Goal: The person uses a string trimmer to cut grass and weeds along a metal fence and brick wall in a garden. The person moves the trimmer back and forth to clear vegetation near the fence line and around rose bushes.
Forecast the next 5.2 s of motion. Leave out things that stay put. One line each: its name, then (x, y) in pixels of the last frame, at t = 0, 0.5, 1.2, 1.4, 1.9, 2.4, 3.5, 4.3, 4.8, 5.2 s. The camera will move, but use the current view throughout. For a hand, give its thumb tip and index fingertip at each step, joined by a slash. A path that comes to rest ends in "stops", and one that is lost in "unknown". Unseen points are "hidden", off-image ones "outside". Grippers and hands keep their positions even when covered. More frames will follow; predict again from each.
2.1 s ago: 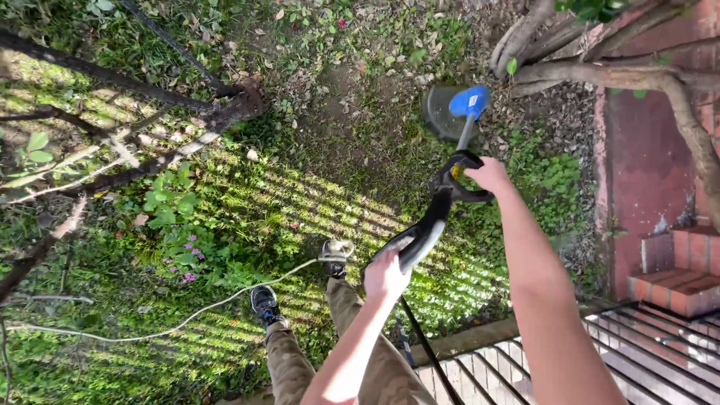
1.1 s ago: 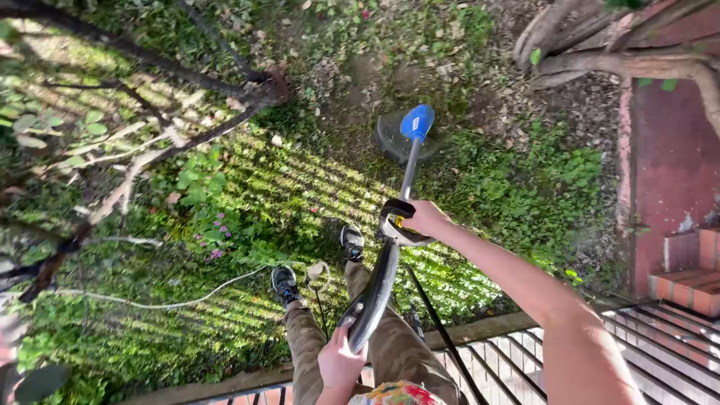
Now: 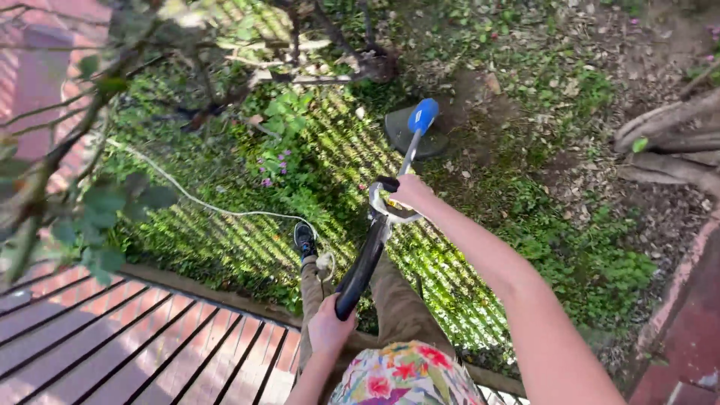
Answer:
string trimmer with blue head: (386, 207) (291, 250) (201, 286) (197, 298) (196, 272) (195, 303) (151, 299) (274, 258) (206, 272) (152, 297)
left hand: (351, 311)/(338, 297) (263, 368)/(245, 354) outside/(194, 403) outside (204, 376)/(185, 370) outside outside/(76, 390) (215, 351)/(205, 335) (164, 381)/(147, 368) outside
right hand: (393, 199)/(396, 193) (297, 237)/(306, 228) (212, 264)/(218, 257) (201, 278)/(208, 268) (200, 250)/(208, 242) (203, 284)/(211, 276) (160, 282)/(172, 277) (289, 231)/(300, 233) (222, 252)/(228, 247) (162, 284)/(171, 276)

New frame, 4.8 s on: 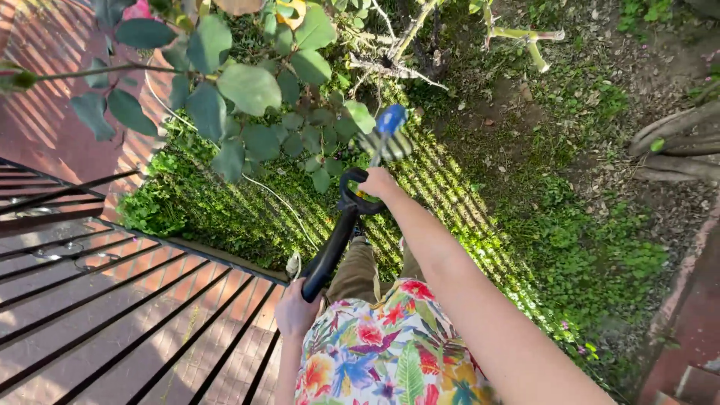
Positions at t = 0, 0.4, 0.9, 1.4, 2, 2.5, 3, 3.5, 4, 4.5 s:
string trimmer with blue head: (353, 204) (308, 222) (325, 222) (385, 191) (389, 202) (388, 214) (434, 222) (459, 236) stops
left hand: (321, 293)/(304, 282) (283, 328)/(269, 320) (288, 311)/(272, 298) (343, 269)/(331, 254) (334, 274)/(327, 254) (325, 277)/(322, 258) (372, 269)/(366, 251) (389, 261)/(391, 243) stops
right hand: (361, 190)/(364, 187) (317, 211)/(321, 206) (329, 205)/(336, 200) (395, 179)/(402, 177) (399, 190)/(403, 191) (398, 207)/(400, 204) (441, 214)/(446, 210) (464, 230)/(470, 231) (468, 233)/(469, 236) (466, 234)/(468, 237)

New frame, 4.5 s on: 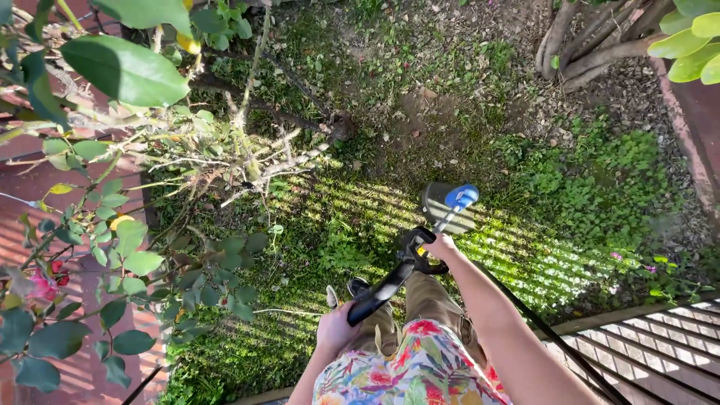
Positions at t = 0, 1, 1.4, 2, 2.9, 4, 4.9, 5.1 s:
string trimmer with blue head: (414, 259) (429, 250) (438, 248) (473, 231) (464, 253) (448, 240) (444, 251) (442, 253)
left hand: (358, 321)/(354, 306) (379, 309)/(375, 297) (382, 313)/(378, 294) (403, 276)/(400, 255) (383, 295)/(382, 284) (384, 291)/(391, 271) (391, 308)/(391, 287) (389, 309)/(390, 291)
right hand: (425, 247)/(430, 247) (443, 240)/(454, 228) (453, 243)/(463, 228) (484, 246)/(508, 225) (474, 263)/(500, 253) (467, 247)/(475, 232) (450, 233)/(459, 235) (454, 232)/(466, 235)

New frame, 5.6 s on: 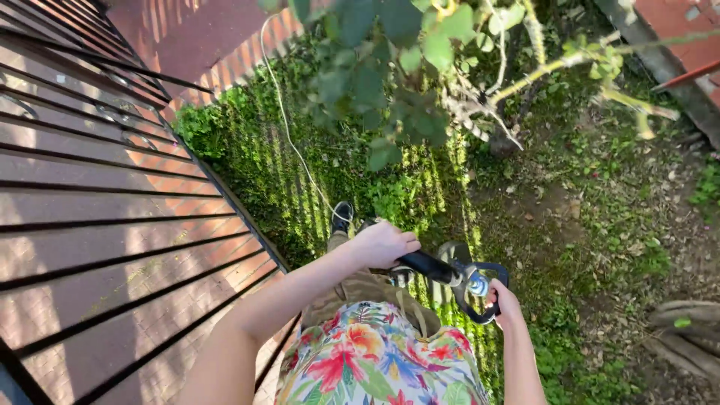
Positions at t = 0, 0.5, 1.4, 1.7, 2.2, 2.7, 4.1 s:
string trimmer with blue head: (456, 276) (394, 226) (399, 213) (373, 201) (353, 206) (306, 213) (186, 200)
left hand: (400, 257)/(407, 248) (318, 205)/(326, 191) (281, 200)/(247, 168) (266, 197)/(253, 150) (243, 237)/(249, 215) (217, 320)/(220, 289) (250, 283)/(221, 276)
right hand: (492, 284)/(494, 292) (431, 233)/(434, 243) (427, 206)/(434, 213) (417, 205)/(422, 210) (396, 198)/(401, 205) (335, 195)/(344, 199) (179, 190)/(184, 183)

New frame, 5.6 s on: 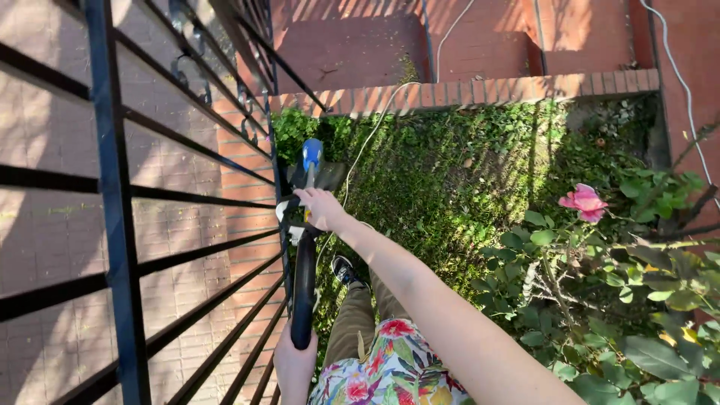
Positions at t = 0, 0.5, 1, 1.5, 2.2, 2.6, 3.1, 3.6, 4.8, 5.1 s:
string trimmer with blue head: (307, 225) (312, 210) (315, 171) (301, 162) (287, 163) (294, 191) (306, 209) (325, 205) (311, 241) (308, 251)
white power cord: (379, 120) (379, 120) (379, 120) (379, 120) (348, 143) (404, 184) (506, 138) (521, 160) (455, 126) (455, 126)
left hand: (313, 334)/(297, 323) (315, 318)/(299, 309) (327, 242)/(304, 227) (320, 216)/(298, 202) (288, 239)/(272, 223) (287, 300)/(272, 274) (320, 323)/(308, 301) (346, 322)/(330, 298) (337, 348)/(318, 330) (332, 352)/(315, 345)
right hand: (311, 217)/(295, 190) (334, 209)/(341, 190) (317, 293)/(327, 307) (343, 237)/(328, 250) (343, 197)/(338, 196) (467, 168)/(458, 161) (593, 33)/(586, 35) (596, 145)/(587, 134) (303, 220)/(311, 215) (310, 244)/(316, 242)

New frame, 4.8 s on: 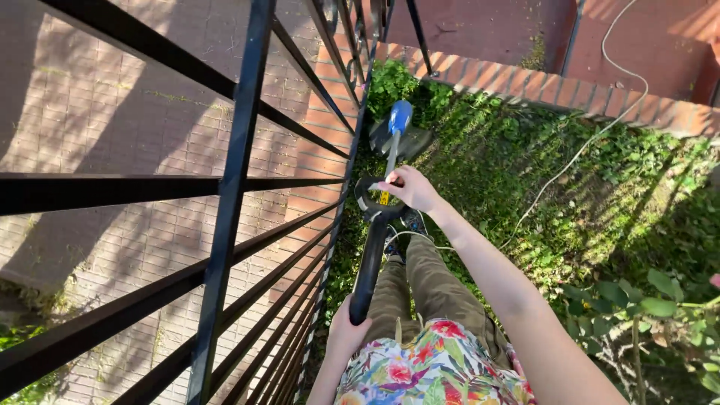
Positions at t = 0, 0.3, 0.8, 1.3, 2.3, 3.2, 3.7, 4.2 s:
string trimmer with blue head: (381, 210) (372, 217) (374, 233) (392, 232) (397, 228) (391, 211) (395, 217) (392, 225)
left hand: (369, 320)/(356, 296) (362, 320)/(348, 307) (375, 332)/(363, 323) (378, 323)/(365, 313) (392, 318)/(377, 308) (401, 304)/(385, 295) (394, 311)/(380, 303) (417, 316)/(399, 306)
right hand: (383, 187)/(391, 184) (377, 212)/(383, 212) (372, 224)/(375, 219) (389, 221)/(399, 214) (397, 219)/(402, 212) (390, 202)/(393, 197) (395, 207)/(398, 204) (388, 215)/(390, 212)

